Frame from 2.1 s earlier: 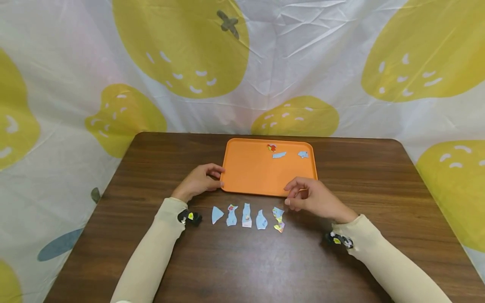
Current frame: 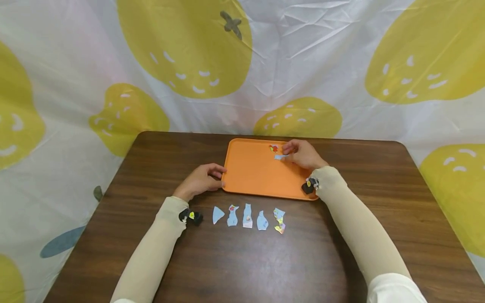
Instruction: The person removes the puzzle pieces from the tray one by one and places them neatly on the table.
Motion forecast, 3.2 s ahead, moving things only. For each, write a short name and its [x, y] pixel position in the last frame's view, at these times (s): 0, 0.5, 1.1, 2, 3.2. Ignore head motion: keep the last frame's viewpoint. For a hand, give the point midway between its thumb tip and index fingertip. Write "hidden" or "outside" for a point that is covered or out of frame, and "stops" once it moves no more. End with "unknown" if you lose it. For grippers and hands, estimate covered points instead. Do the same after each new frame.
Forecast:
narrow light blue puzzle piece: [281, 157] [281, 156] [284, 156] [285, 160] [292, 185]
right hand: [283, 154] [283, 157] [284, 154] [287, 157] [293, 181]

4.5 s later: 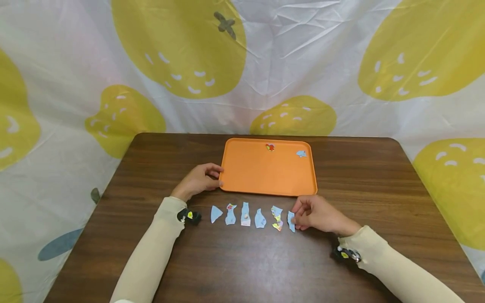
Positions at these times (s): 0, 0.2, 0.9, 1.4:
right hand: [294, 216] [293, 216] [293, 199] [295, 181]

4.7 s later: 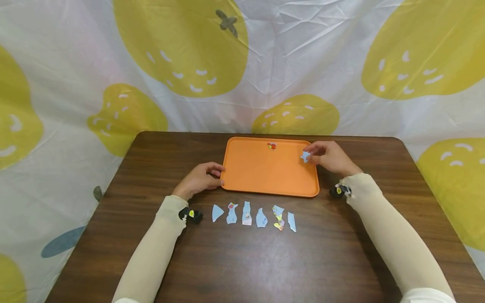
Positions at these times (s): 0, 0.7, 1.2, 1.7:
star-shaped light blue puzzle piece: [305, 157] [304, 164] [307, 175] [306, 186]
right hand: [305, 155] [305, 163] [308, 174] [307, 184]

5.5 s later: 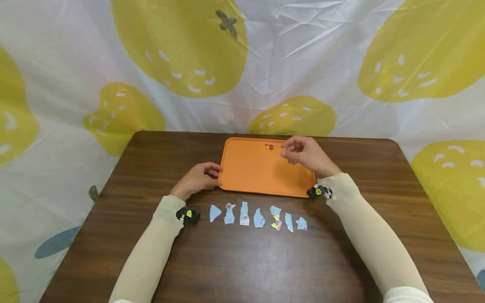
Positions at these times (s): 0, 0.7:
right hand: [282, 151] [275, 142]

